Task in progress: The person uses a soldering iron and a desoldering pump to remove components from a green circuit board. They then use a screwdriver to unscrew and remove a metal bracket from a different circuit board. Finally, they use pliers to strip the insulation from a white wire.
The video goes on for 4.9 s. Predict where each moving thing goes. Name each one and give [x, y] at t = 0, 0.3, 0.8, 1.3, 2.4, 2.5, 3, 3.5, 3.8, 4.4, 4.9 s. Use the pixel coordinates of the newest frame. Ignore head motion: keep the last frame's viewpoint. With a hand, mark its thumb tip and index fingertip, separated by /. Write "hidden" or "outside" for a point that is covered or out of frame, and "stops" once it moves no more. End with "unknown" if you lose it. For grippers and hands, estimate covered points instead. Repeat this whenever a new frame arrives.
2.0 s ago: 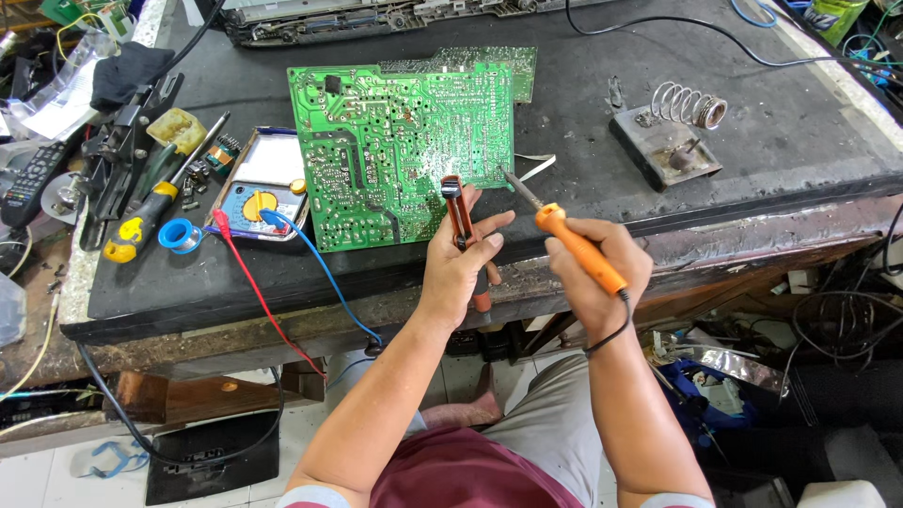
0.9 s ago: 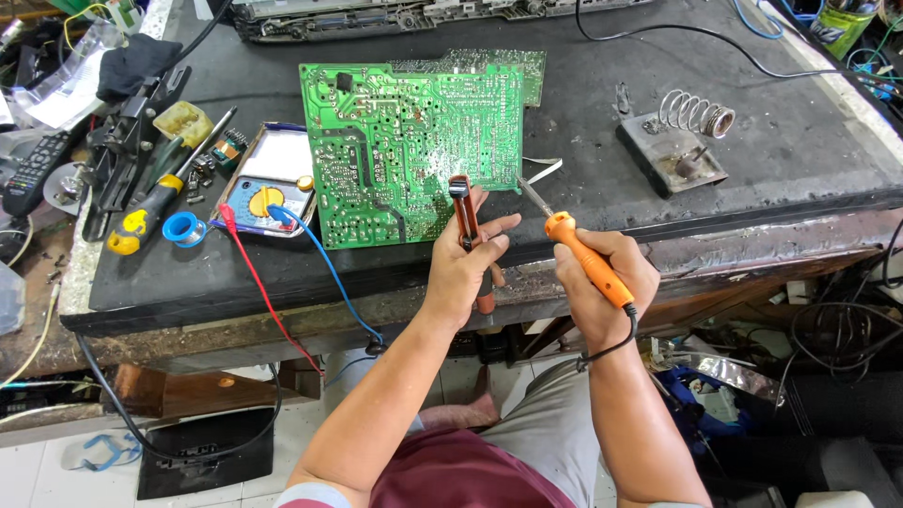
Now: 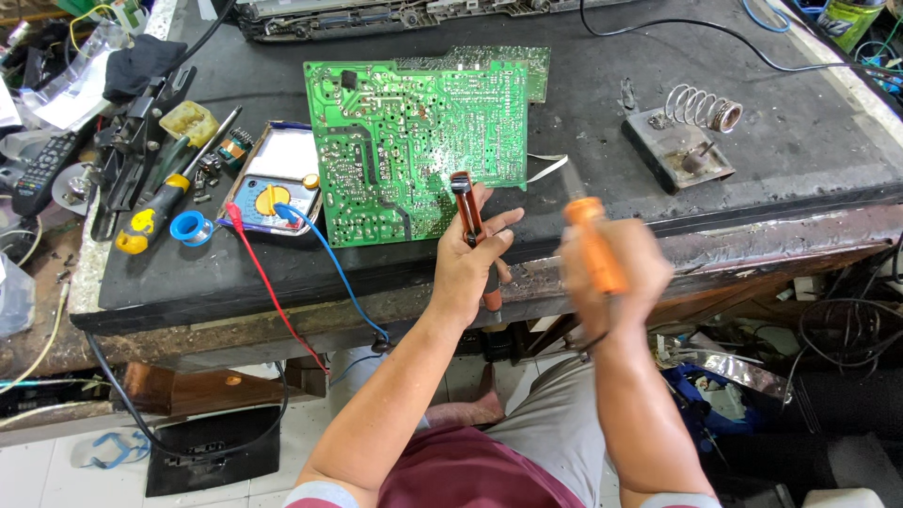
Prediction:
red and black desoldering pump: [476, 237] [476, 238] [474, 240] [472, 240] [473, 242] [474, 242] [474, 247] [474, 247] [469, 250] [462, 263] [464, 227]
left hand: [506, 233]/[486, 182] [507, 234]/[488, 181] [510, 238]/[486, 182] [511, 239]/[486, 182] [510, 240]/[488, 182] [510, 240]/[490, 182] [513, 247]/[498, 191] [511, 248]/[502, 201] [505, 248]/[494, 233] [450, 243]/[488, 283] [494, 236]/[495, 222]
right hand: [591, 248]/[589, 217] [597, 244]/[621, 229] [602, 231]/[613, 222] [593, 235]/[605, 226] [587, 238]/[601, 227] [590, 237]/[604, 227] [596, 233]/[606, 225] [598, 235]/[605, 227] [599, 234]/[605, 228] [597, 234]/[604, 226] [586, 242]/[599, 233]

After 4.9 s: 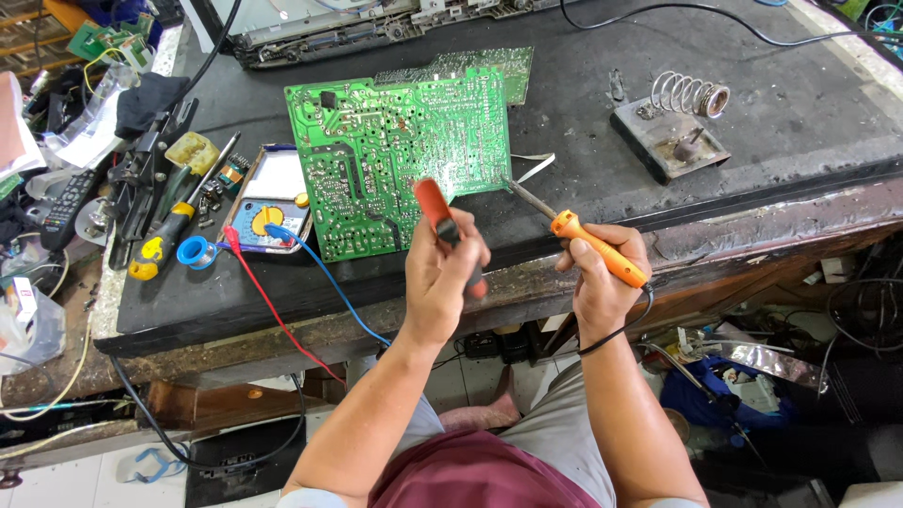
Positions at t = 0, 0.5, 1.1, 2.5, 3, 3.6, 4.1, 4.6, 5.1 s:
orange soldering iron: [578, 234] [577, 231] [576, 232] [627, 174] [645, 179] [863, 154] [823, 118] [730, 130] [722, 128]
red and black desoldering pump: [449, 234] [453, 137] [477, 130] [587, 161] stops
large green and tan circuit board: [399, 165] [399, 165] [399, 165] [402, 164] [415, 175] stops
left hand: [472, 242]/[474, 227] [484, 146]/[485, 119] [505, 140]/[506, 117] [476, 196]/[477, 202] [495, 199]/[492, 225] [464, 350]/[475, 333] [408, 381]/[391, 362] [408, 394]/[406, 407] [300, 396]/[275, 397]
right hand: [578, 240]/[591, 230] [578, 239]/[589, 229] [572, 246]/[586, 229] [600, 198]/[623, 161] [614, 206]/[648, 173] outside/[873, 141] [874, 105]/[844, 106] [741, 156]/[760, 123] [482, 363]/[474, 348]

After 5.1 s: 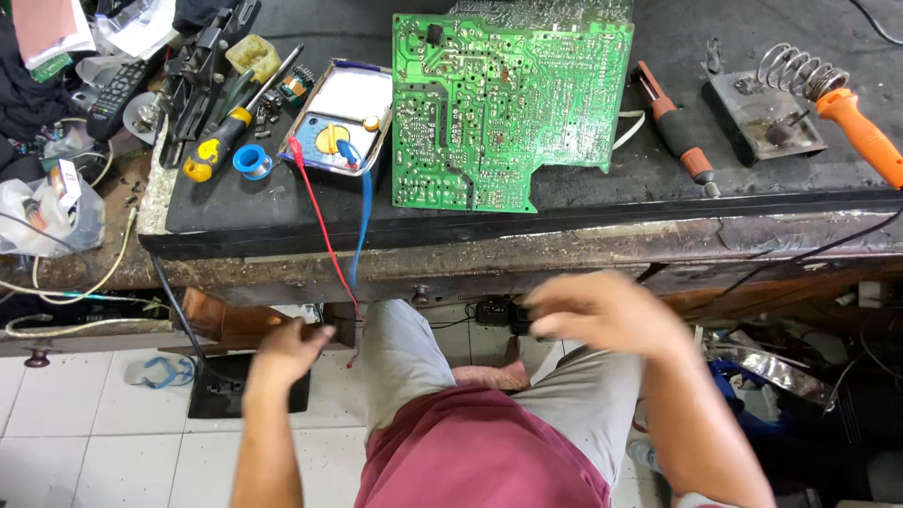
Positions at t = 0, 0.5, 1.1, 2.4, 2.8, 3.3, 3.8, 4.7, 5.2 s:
large green and tan circuit board: [505, 113] [505, 113] [505, 113] [505, 113] [505, 113] [502, 114] [553, 60] [526, 205] [511, 196]
flat screwdriver with black and orange handle: hidden hidden hidden hidden hidden [697, 95] [742, 94] [648, 254] [674, 258]
wooden drawer: [423, 289] [419, 286] [426, 314] [425, 327] stops
red multimeter lead: [329, 247] [334, 248] [134, 243] [231, 226] stops
blue multimeter lead: [363, 233] [386, 234] [203, 256] [308, 247] stops
left hand: [329, 328]/[303, 325] [405, 327]/[408, 334] [67, 278]/[59, 276] [429, 344]/[435, 326] [477, 200]/[505, 171] [445, 87]/[385, 35] [343, 8]/[393, 9] [522, 267]/[510, 243] [558, 261]/[536, 272]
right hand: [533, 322]/[523, 306] [430, 320]/[424, 291] [423, 371]/[415, 341] [577, 326]/[575, 307] [604, 326]/[597, 291] [643, 143]/[651, 149] [671, 99]/[703, 77] [633, 237]/[632, 237] [648, 281]/[677, 251]

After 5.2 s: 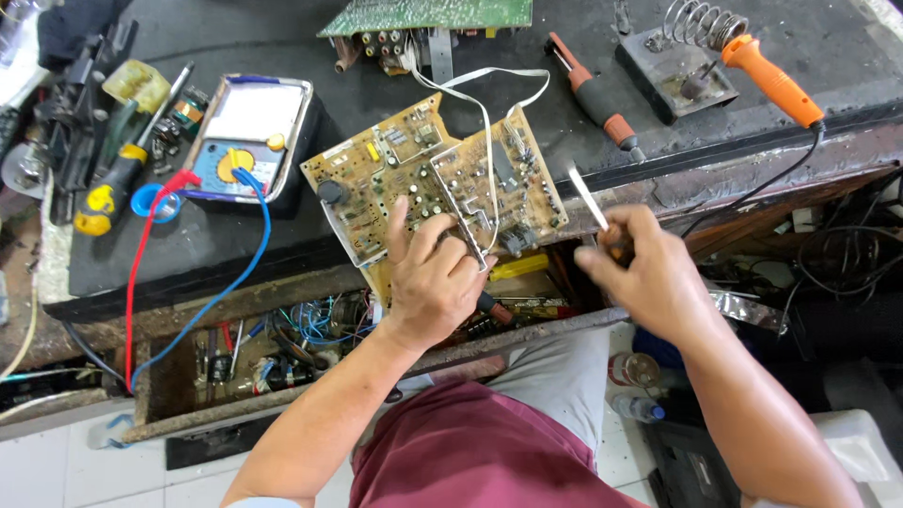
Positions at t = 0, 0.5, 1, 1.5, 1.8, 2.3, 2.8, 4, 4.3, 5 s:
large green and tan circuit board: [435, 195] [430, 188] [441, 217] [230, 80] [230, 94] [351, 229] [375, 248] [413, 170] [502, 121] [512, 128]
green circuit board with AV jacks: [430, 17] [430, 17] [430, 17] [430, 17] [430, 17] outside outside outside stops
flat screwdriver with black and orange handle: [607, 229] [580, 255] [697, 228] [700, 220] [687, 196] [421, 7] outside [638, 227] [541, 326] [546, 309]
small board with white ribbon cable: [409, 59] [409, 59] [409, 59] [409, 59] [409, 59] [409, 59] [409, 59] [571, 225] [503, 318] [442, 324]
left hand: [494, 253]/[474, 268] [495, 254]/[475, 262] [456, 240]/[458, 251] [263, 118]/[260, 151] [267, 100]/[275, 101] [342, 215]/[343, 210] [312, 238]/[300, 269] [379, 184]/[379, 191] [462, 119]/[468, 126] [464, 223]/[454, 209]
right hand: [586, 256]/[609, 220] [592, 281]/[593, 247] [706, 268]/[729, 239] [699, 261]/[727, 231] [689, 240]/[693, 201] [450, 41]/[441, 16] outside [592, 260]/[640, 266] [520, 339]/[537, 332] [564, 335]/[551, 304]

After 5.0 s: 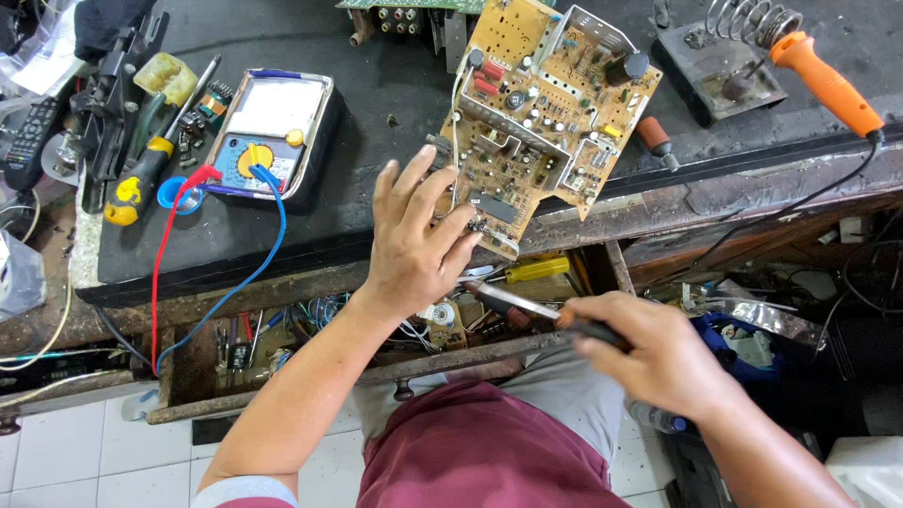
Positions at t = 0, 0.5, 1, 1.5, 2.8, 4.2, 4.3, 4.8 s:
flat screwdriver with black and orange handle: [562, 319] [595, 277] [587, 276] [591, 272] [595, 270] [585, 267] stops
left hand: [480, 227]/[469, 213] [525, 248]/[482, 208] [512, 234]/[490, 222] [514, 238]/[492, 212] [509, 238]/[481, 212] [518, 231]/[484, 212] stops
right hand: [580, 347]/[567, 314] [611, 305]/[606, 268] [606, 306]/[599, 264] [608, 298]/[600, 260] [613, 292]/[601, 261] [600, 285]/[594, 257] [599, 285]/[591, 263] [597, 277]/[586, 246]

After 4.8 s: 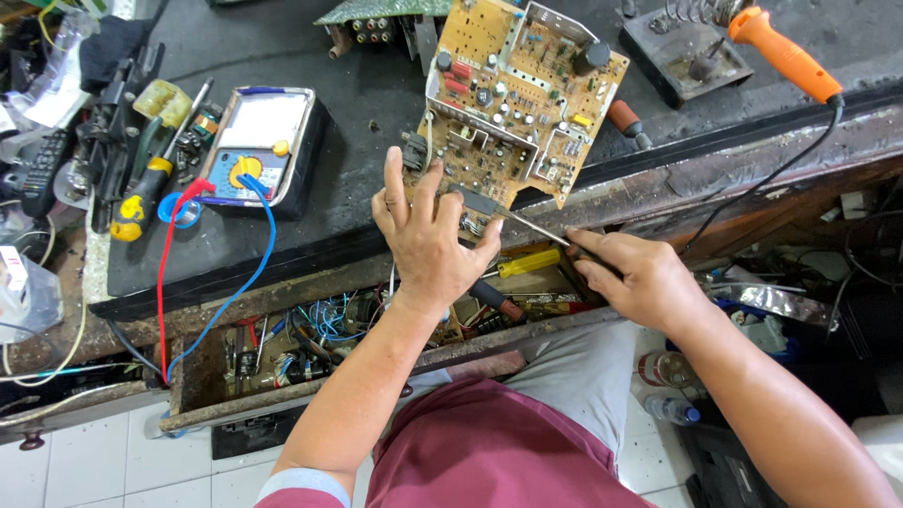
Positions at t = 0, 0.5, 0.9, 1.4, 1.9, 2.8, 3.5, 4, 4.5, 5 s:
flat screwdriver with black and orange handle: [569, 247] [570, 244] [571, 239] [569, 239] [561, 244] [544, 230] [525, 226] [546, 227] [531, 225] [534, 223]
right hand: [578, 261]/[566, 231] [584, 256]/[569, 229] [585, 252]/[573, 226] [576, 255]/[566, 229] [572, 261]/[565, 233] [553, 239]/[547, 226] [535, 243]/[535, 232] [554, 239]/[555, 224] [538, 233]/[542, 226] [538, 233]/[543, 219]

